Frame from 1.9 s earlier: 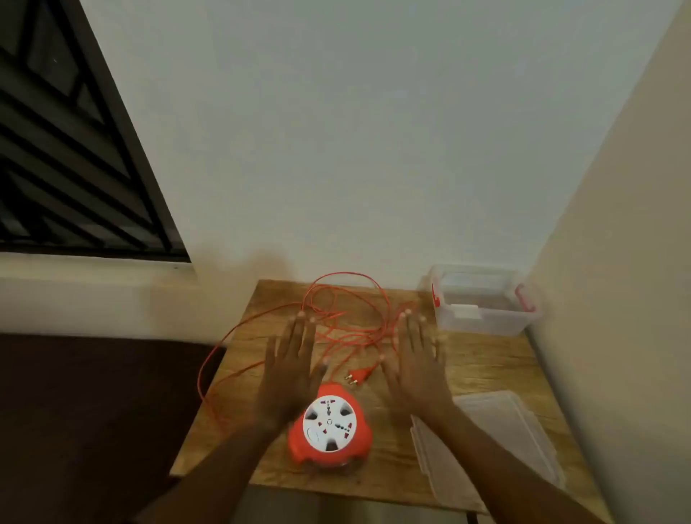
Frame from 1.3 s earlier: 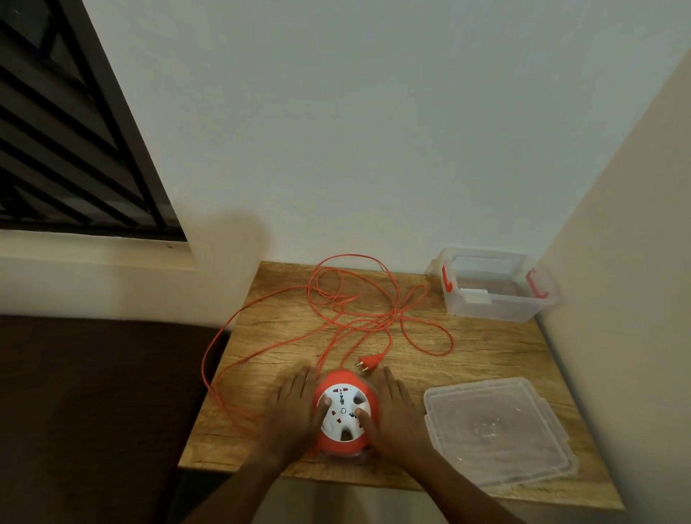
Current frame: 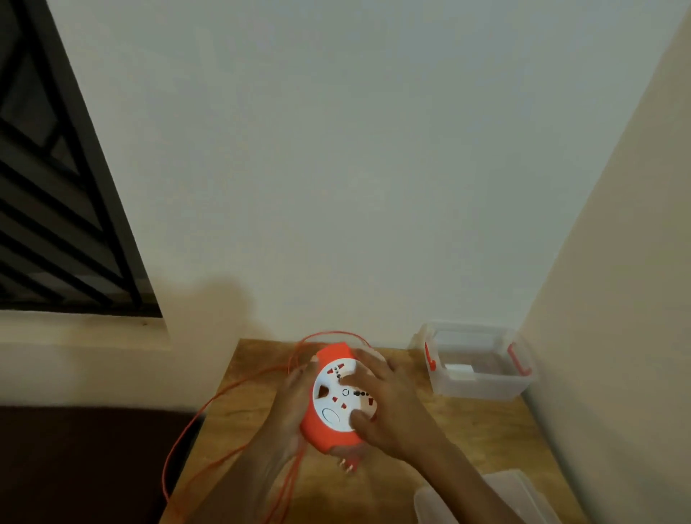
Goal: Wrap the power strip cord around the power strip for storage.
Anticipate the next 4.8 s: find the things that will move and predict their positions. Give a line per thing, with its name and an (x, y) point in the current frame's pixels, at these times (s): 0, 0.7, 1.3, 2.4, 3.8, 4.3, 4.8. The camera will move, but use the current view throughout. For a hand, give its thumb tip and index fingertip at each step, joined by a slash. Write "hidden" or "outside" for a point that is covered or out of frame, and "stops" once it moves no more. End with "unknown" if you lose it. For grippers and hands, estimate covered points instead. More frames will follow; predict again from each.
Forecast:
round orange and white power strip reel with cord: (342, 398) (397, 322) (372, 301) (395, 307) (378, 300) stops
left hand: (317, 361)/(328, 367) (368, 272)/(369, 293) (339, 254)/(350, 269) (359, 265)/(373, 275) (351, 255)/(362, 265) (356, 258)/(366, 264) (351, 258)/(365, 268)
right hand: (352, 414)/(342, 376) (397, 345)/(383, 316) (382, 324)/(358, 292) (381, 299)/(402, 271) (381, 330)/(360, 290) (359, 311)/(376, 269) (386, 333)/(364, 309)

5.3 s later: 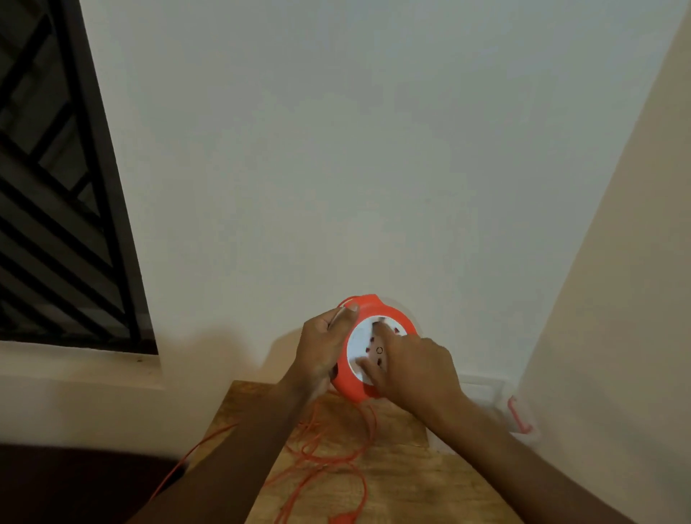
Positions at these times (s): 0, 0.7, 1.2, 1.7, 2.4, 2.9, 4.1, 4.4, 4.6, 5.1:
round orange and white power strip reel with cord: (375, 348) (370, 352) (366, 356) (367, 343) (366, 364) (365, 370) (374, 339) (371, 345) (373, 342) (371, 329)
left hand: (354, 304)/(365, 310) (349, 310)/(358, 313) (355, 310)/(362, 318) (346, 303)/(354, 307) (353, 319)/(362, 328) (358, 322)/(366, 335) (348, 303)/(353, 304) (351, 310)/(356, 308) (356, 307)/(356, 303) (342, 298)/(348, 298)
right hand: (358, 354)/(373, 317) (392, 393)/(374, 371) (379, 390)/(345, 358) (364, 337)/(381, 315) (397, 403)/(370, 386) (382, 402)/(345, 372) (376, 377)/(356, 356) (379, 374)/(351, 326) (371, 371)/(362, 314) (382, 344)/(384, 321)

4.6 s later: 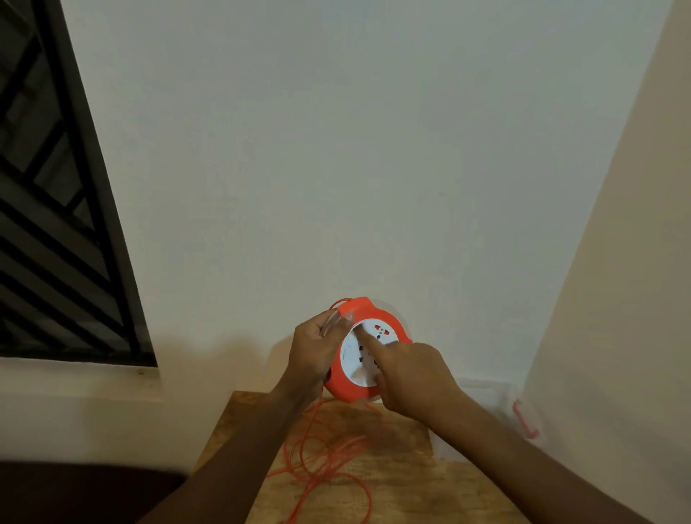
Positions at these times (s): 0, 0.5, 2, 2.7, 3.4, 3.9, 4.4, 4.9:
round orange and white power strip reel with cord: (367, 350) (364, 337) (375, 344) (363, 349) (373, 353) (366, 357) (364, 352) (380, 368)
left hand: (347, 314)/(349, 310) (334, 305)/(340, 305) (353, 306)/(356, 303) (342, 311)/(351, 311) (347, 313)/(357, 308) (341, 313)/(350, 308) (336, 311)/(339, 316) (361, 320)/(361, 323)
right hand: (366, 379)/(355, 322) (375, 352)/(377, 328) (352, 356)/(369, 312) (398, 399)/(364, 374) (373, 383)/(353, 340) (368, 391)/(352, 337) (356, 371)/(364, 335) (389, 403)/(362, 382)

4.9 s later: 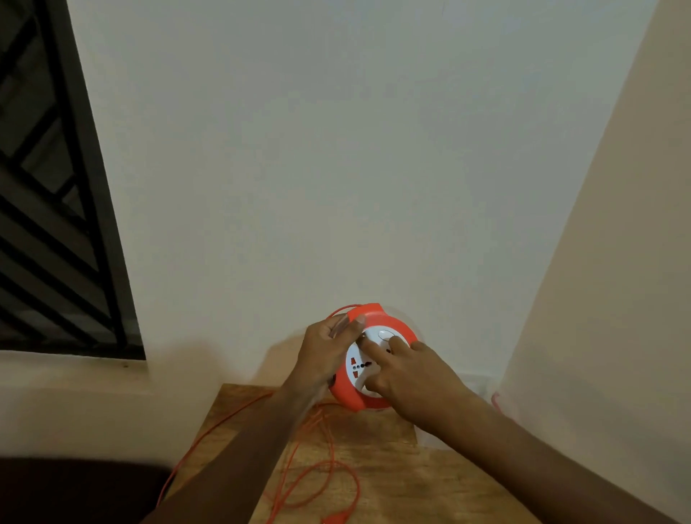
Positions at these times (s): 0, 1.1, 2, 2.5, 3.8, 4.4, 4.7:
round orange and white power strip reel with cord: (376, 358) (374, 347) (375, 349) (372, 360) (377, 336) stops
right hand: (384, 390)/(358, 371) (389, 385)/(360, 366) (354, 378)/(391, 333) (391, 392)/(358, 379) (374, 375)/(362, 340) (377, 373)/(355, 326) (361, 346)/(379, 309)

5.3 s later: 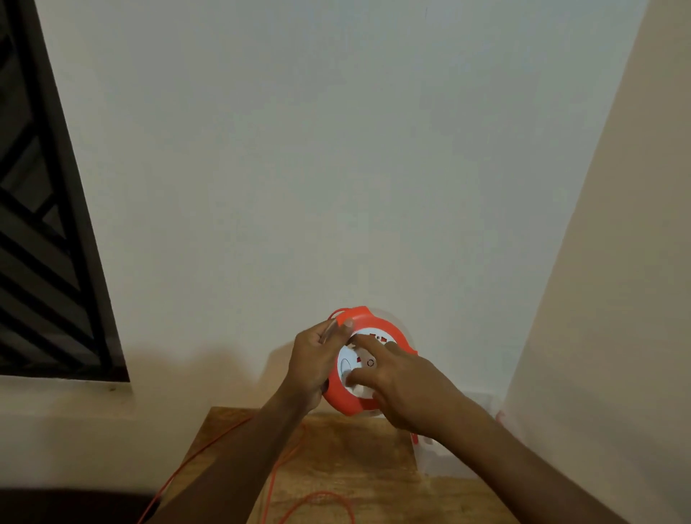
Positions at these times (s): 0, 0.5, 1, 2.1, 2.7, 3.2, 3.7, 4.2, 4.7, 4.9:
round orange and white power strip reel with cord: (367, 361) (365, 364) (369, 355) (358, 373) (355, 377) (358, 372) (364, 371) (356, 372) stops
left hand: (347, 320)/(352, 318) (353, 323)/(353, 319) (350, 314)/(350, 312) (336, 331)/(338, 332) (341, 331)/(343, 329) (340, 329)/(338, 324) (338, 331)/(343, 328) (329, 332)/(336, 328) (333, 335)/(339, 331) (339, 333)/(339, 326)
right hand: (367, 399)/(343, 372) (376, 409)/(345, 374) (370, 386)/(357, 327) (370, 409)/(345, 379) (366, 410)/(334, 373) (339, 392)/(342, 341) (337, 380)/(357, 340) (354, 417)/(351, 378) (358, 405)/(330, 371) (352, 404)/(330, 357)

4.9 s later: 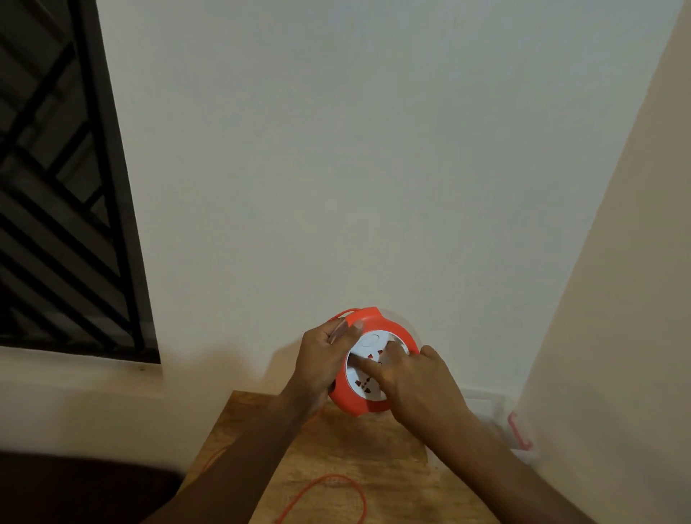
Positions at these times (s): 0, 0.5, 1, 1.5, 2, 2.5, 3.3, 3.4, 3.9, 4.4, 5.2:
round orange and white power strip reel with cord: (374, 361) (379, 365) (381, 372) (374, 363) (368, 382) (359, 373) (359, 387) (360, 391) (364, 401) (375, 385) (361, 388)
left hand: (361, 321)/(360, 317) (356, 327)/(359, 323) (365, 330)/(368, 326) (343, 326)/(351, 329) (357, 334)/(361, 338) (344, 331)/(350, 334) (341, 346)/(349, 355) (342, 347)/(350, 354) (356, 356)/(363, 360) (356, 347)/(358, 346) (350, 346)/(356, 349)
right hand: (370, 389)/(351, 344) (379, 395)/(375, 353) (378, 408)/(355, 365) (392, 372)/(384, 328) (378, 418)/(354, 400) (365, 408)/(336, 357) (366, 411)/(353, 393) (367, 430)/(344, 403) (359, 416)/(347, 377) (382, 397)/(388, 367) (385, 437)/(357, 416)

